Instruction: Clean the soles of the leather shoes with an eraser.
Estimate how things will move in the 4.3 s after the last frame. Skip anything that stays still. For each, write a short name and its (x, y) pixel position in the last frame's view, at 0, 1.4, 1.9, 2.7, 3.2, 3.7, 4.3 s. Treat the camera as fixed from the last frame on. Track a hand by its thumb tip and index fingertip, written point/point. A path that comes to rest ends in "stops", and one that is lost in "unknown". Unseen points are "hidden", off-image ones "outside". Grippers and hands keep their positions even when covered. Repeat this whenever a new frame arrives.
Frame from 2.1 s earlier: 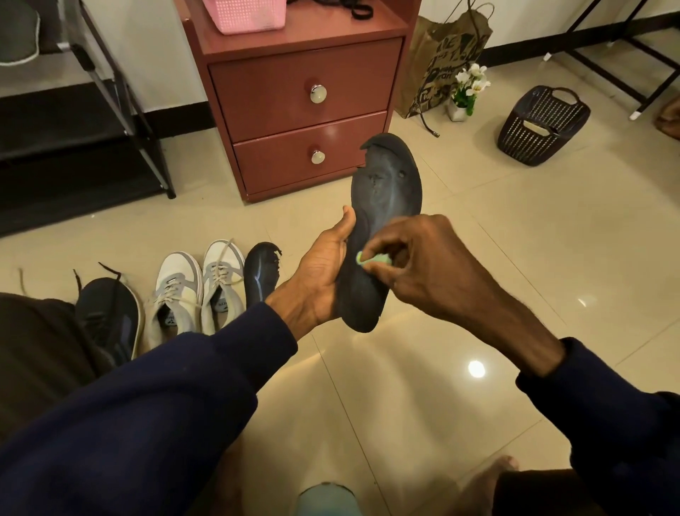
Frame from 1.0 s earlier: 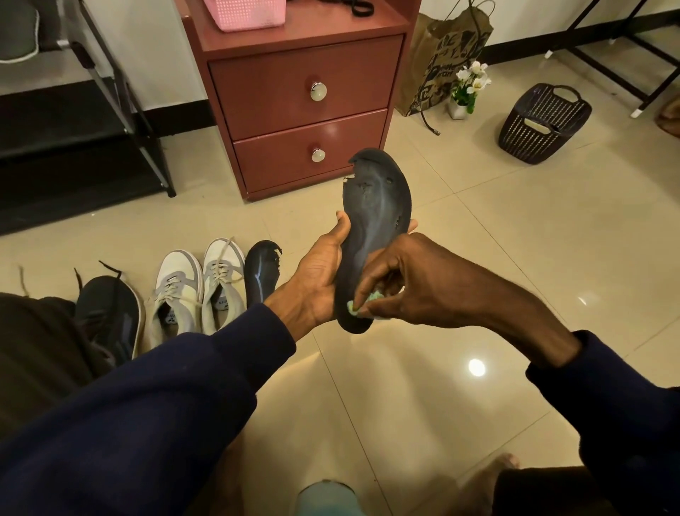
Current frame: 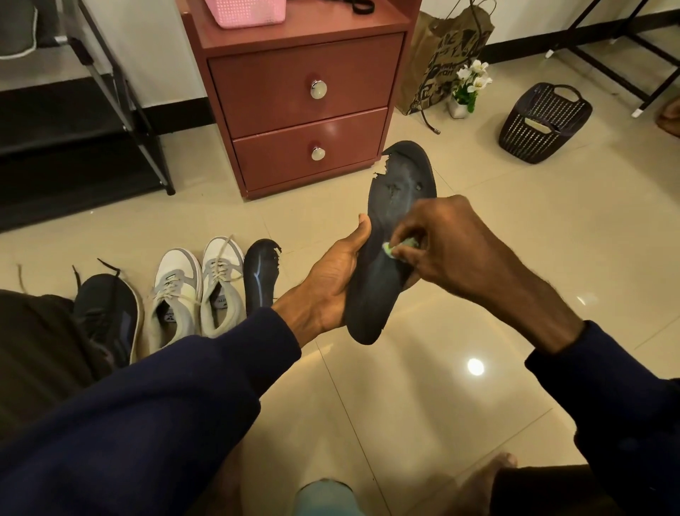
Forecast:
plain black insole with torn toe: (384, 240) (367, 256) (241, 270) (316, 247) (310, 321) stops
black insole with blue streak: (259, 281) (259, 281) (259, 281) (259, 281) (259, 281) (271, 278) (293, 271)
small green eraser: (397, 248) (373, 278) (374, 252) (348, 293) (336, 291) (338, 299) (321, 286)
left hand: (371, 216)/(410, 235) (366, 222)/(399, 241) (328, 240)/(357, 257) (319, 285)/(321, 274) (269, 309)/(264, 283) (276, 311)/(269, 282) (300, 282)/(300, 268)
right hand: (396, 247)/(397, 234) (380, 272)/(375, 265) (368, 256)/(369, 248) (344, 286)/(347, 286) (333, 284)/(336, 282) (335, 292)/(338, 289) (320, 280)/(317, 275)

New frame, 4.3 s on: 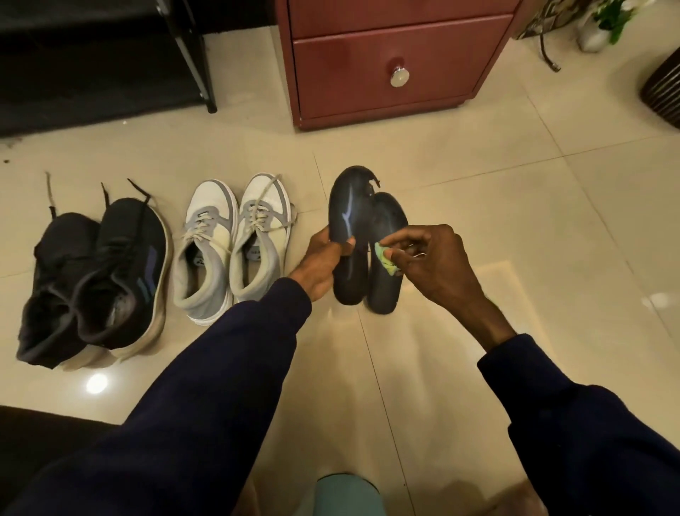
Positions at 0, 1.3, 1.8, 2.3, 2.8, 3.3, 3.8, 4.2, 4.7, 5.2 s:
black insole with blue streak: (351, 232) (499, 110) (477, 182) (456, 169) (453, 184) (453, 197) (461, 224) (454, 237) (453, 234) (456, 245)
small green eraser: (386, 259) (473, 219) (499, 210) (477, 234) (441, 299) (477, 247) (504, 224) (498, 225) (462, 283) (472, 274)
left hand: (355, 245)/(357, 226) (459, 35)/(545, 109) (438, 135)/(486, 179) (430, 179)/(457, 192) (419, 185)/(449, 201) (424, 195)/(455, 207) (433, 210)/(456, 222) (429, 217)/(449, 229) (424, 229)/(439, 245) (430, 238)/(450, 253)
right hand: (386, 250)/(383, 243) (495, 225)/(477, 221) (493, 213)/(487, 210) (461, 249)/(459, 237) (435, 313)/(424, 301) (479, 253)/(476, 241) (495, 238)/(490, 228) (484, 233)/(481, 217) (455, 291)/(447, 279) (464, 281)/(454, 273)

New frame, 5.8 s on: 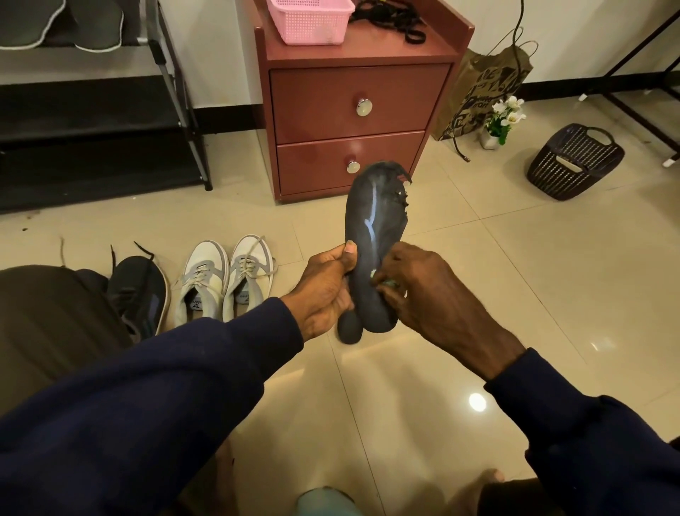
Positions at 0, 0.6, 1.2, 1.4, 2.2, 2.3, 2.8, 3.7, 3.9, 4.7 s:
black insole with blue streak: (374, 247) (387, 269) (382, 264) (384, 264) (382, 272) (378, 274) (379, 276) (385, 285) (381, 279) (370, 302)
small green eraser: (382, 279) (403, 266) (379, 258) (402, 229) (400, 240) (383, 254) (390, 246) (398, 240) (375, 281) (390, 254)
left hand: (352, 246)/(373, 251) (375, 278)/(385, 257) (382, 291)/(383, 247) (383, 291)/(382, 246) (383, 294)/(382, 255) (379, 296)/(380, 260) (379, 300)/(380, 266) (382, 308)/(391, 272) (379, 306)/(387, 274) (389, 299)/(384, 261)
right hand: (380, 293)/(375, 287) (397, 273)/(395, 263) (377, 263)/(373, 252) (398, 235)/(396, 224) (397, 247)/(394, 234) (379, 267)/(373, 256) (387, 254)/(383, 242) (388, 251)/(386, 238) (378, 277)/(372, 268) (390, 252)/(387, 242)

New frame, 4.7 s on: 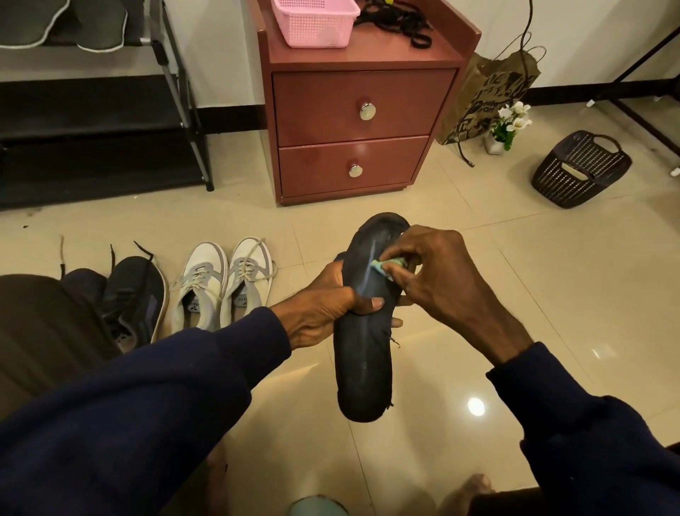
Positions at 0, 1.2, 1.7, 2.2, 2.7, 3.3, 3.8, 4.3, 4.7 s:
black insole with blue streak: (367, 313) (365, 323) (360, 325) (359, 328) (363, 321) (360, 329) (363, 324) stops
small green eraser: (388, 265) (398, 253) (368, 290) (373, 290) (388, 269) (366, 295) (385, 274) (383, 273) (375, 271)
left hand: (386, 311)/(382, 271) (384, 316)/(394, 278) (374, 319)/(387, 291) (377, 322)/(390, 291) (376, 316)/(393, 283) (370, 328)/(387, 294) (375, 325)/(394, 287) stops
right hand: (388, 263)/(385, 253) (391, 267)/(387, 255) (367, 295)/(359, 289) (373, 289)/(369, 281) (382, 277)/(381, 266) (363, 302)/(354, 297) (383, 279)/(377, 271) (377, 282)/(371, 276) (370, 277)/(366, 271)

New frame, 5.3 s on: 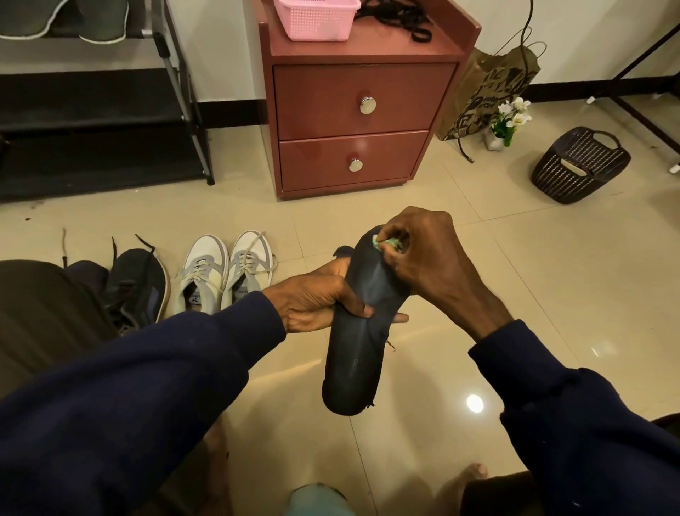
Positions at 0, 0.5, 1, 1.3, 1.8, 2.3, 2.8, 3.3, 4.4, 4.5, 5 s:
black insole with blue streak: (362, 317) (366, 310) (364, 314) (363, 311) (364, 310) (364, 308) (367, 303) (367, 299) (367, 290) stops
small green eraser: (387, 243) (409, 230) (395, 228) (386, 239) (397, 239) (376, 263) (395, 251) (394, 252) (389, 261) (372, 274) (391, 258)
left hand: (374, 316)/(399, 272) (378, 306)/(396, 255) (379, 308)/(400, 256) (378, 307)/(397, 253) (378, 304)/(398, 255) (380, 303)/(398, 270) (381, 301)/(395, 273) (380, 300)/(391, 272) (375, 298)/(384, 266) (372, 298)/(384, 268) (369, 301)/(382, 267)
right hand: (380, 249)/(377, 242) (396, 239)/(395, 230) (390, 232)/(388, 229) (385, 237)/(384, 233) (391, 244)/(388, 237) (377, 265)/(372, 259) (393, 257)/(388, 249) (382, 265)/(377, 258) (383, 269)/(382, 262) (372, 277)/(369, 271) (383, 263)/(383, 258)

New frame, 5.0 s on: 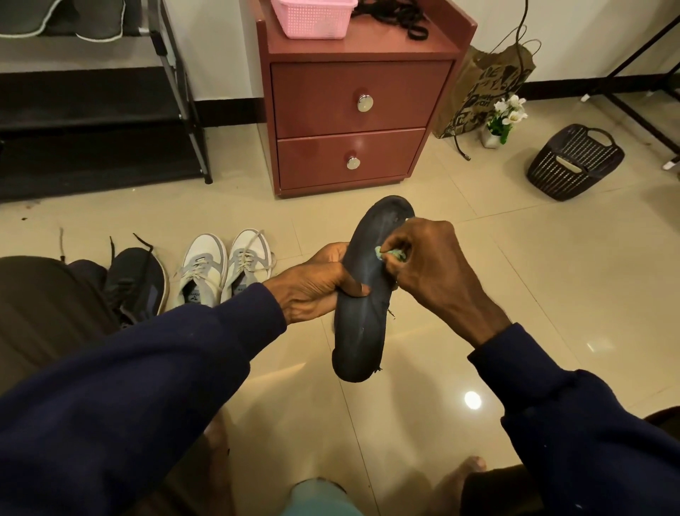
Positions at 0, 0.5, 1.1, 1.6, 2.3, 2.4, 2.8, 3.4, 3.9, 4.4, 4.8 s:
black insole with blue streak: (367, 286) (366, 291) (365, 301) (370, 309) (369, 307) (370, 310) (370, 309) (367, 285) stops
small green eraser: (390, 253) (391, 242) (379, 256) (391, 242) (405, 247) (407, 242) (404, 237) (370, 283) (358, 291) (383, 269) (391, 270)
left hand: (368, 295)/(381, 262) (373, 302)/(392, 262) (375, 307)/(399, 269) (378, 311)/(403, 271) (377, 312)/(403, 271) (378, 314)/(405, 270) (378, 313)/(407, 266) (369, 244)/(388, 266) (362, 245)/(378, 263) stops
right hand: (381, 258)/(382, 253) (380, 253)/(378, 246) (377, 258)/(376, 252) (384, 246)/(383, 241) (403, 251)/(400, 246) (405, 246)/(401, 241) (394, 240)/(394, 237) (367, 284)/(363, 283) (361, 287)/(356, 283) (377, 274)/(377, 269) (383, 276)/(384, 269)

